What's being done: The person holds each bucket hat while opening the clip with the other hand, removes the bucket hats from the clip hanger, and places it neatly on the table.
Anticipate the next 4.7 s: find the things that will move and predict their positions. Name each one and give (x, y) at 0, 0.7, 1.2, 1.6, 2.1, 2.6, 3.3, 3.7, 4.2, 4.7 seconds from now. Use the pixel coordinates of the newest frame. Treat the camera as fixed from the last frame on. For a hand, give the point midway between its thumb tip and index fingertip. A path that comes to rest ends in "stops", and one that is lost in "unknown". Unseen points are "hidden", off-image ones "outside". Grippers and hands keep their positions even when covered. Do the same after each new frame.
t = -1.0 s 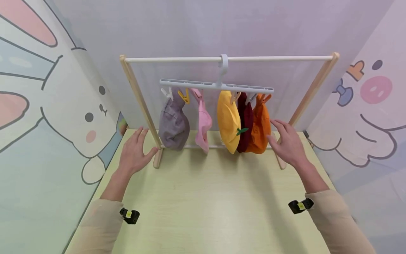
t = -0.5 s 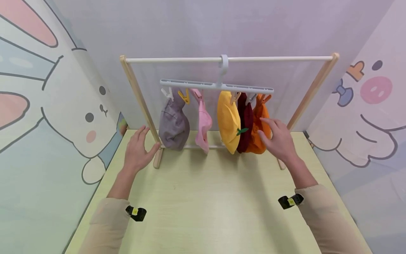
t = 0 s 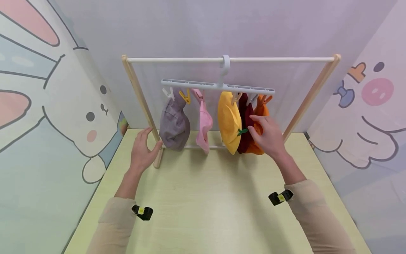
gray-purple bucket hat: (174, 125) (174, 125) (174, 125) (174, 125) (175, 125) (175, 125) (175, 127) (176, 129) (176, 132) (178, 137)
left hand: (154, 135) (157, 132) (160, 129) (162, 126) (164, 124) (165, 125) (165, 131) (167, 135) (168, 139) (171, 143)
right hand: (251, 123) (234, 118) (223, 117) (216, 115) (204, 112) (196, 110) (189, 109) (186, 110) (181, 110) (175, 109)

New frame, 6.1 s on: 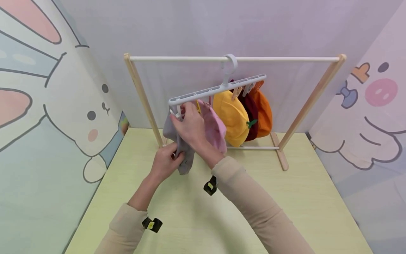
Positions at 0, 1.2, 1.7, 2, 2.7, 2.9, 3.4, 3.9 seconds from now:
gray-purple bucket hat: (182, 145) (181, 146) (182, 150) (182, 152) (183, 157) (182, 159) (175, 155) (170, 158)
left hand: (179, 155) (173, 151) (172, 151) (173, 150) (172, 150) (170, 150) (164, 149) (158, 151)

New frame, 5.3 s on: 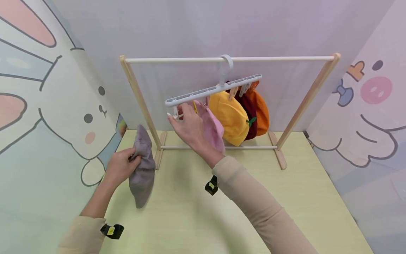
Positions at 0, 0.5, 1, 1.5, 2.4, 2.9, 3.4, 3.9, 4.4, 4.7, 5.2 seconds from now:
gray-purple bucket hat: (143, 168) (130, 168) (121, 168) (113, 171) (123, 172) (128, 171) (126, 165) (115, 178) (115, 180) (114, 180) (112, 180)
left hand: (131, 161) (119, 160) (110, 157) (105, 154) (115, 161) (122, 164) (126, 168) (132, 177) (136, 181) stops

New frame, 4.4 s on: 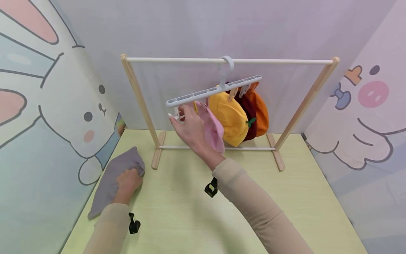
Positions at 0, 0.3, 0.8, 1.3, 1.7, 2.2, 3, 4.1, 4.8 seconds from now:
left hand: (134, 180) (134, 180) (132, 181) (131, 177) (130, 181) (130, 180) (131, 178) (139, 164) (147, 158)
right hand: (173, 114) (173, 114) (173, 114) (173, 114) (173, 114) (170, 111) (167, 109) (166, 106) (173, 107)

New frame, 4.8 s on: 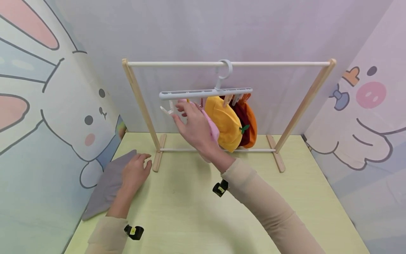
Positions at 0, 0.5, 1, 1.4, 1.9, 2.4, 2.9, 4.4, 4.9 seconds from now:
left hand: (147, 160) (155, 155) (169, 151) (179, 149) (195, 144) (210, 142) (214, 137) (207, 142) (204, 148)
right hand: (173, 110) (183, 112) (200, 108) (211, 107) (214, 109) (214, 109) (215, 107) (206, 106) (204, 106)

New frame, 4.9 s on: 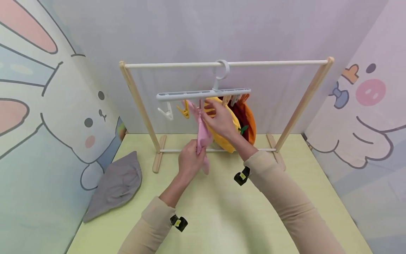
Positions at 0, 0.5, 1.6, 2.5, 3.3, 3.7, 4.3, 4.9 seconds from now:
pink bucket hat: (204, 136) (202, 137) (202, 141) (200, 145) (189, 163) (179, 165) (165, 166) (168, 153)
left hand: (202, 149) (201, 150) (199, 154) (195, 152) (187, 158) (179, 159) (167, 162) (161, 163)

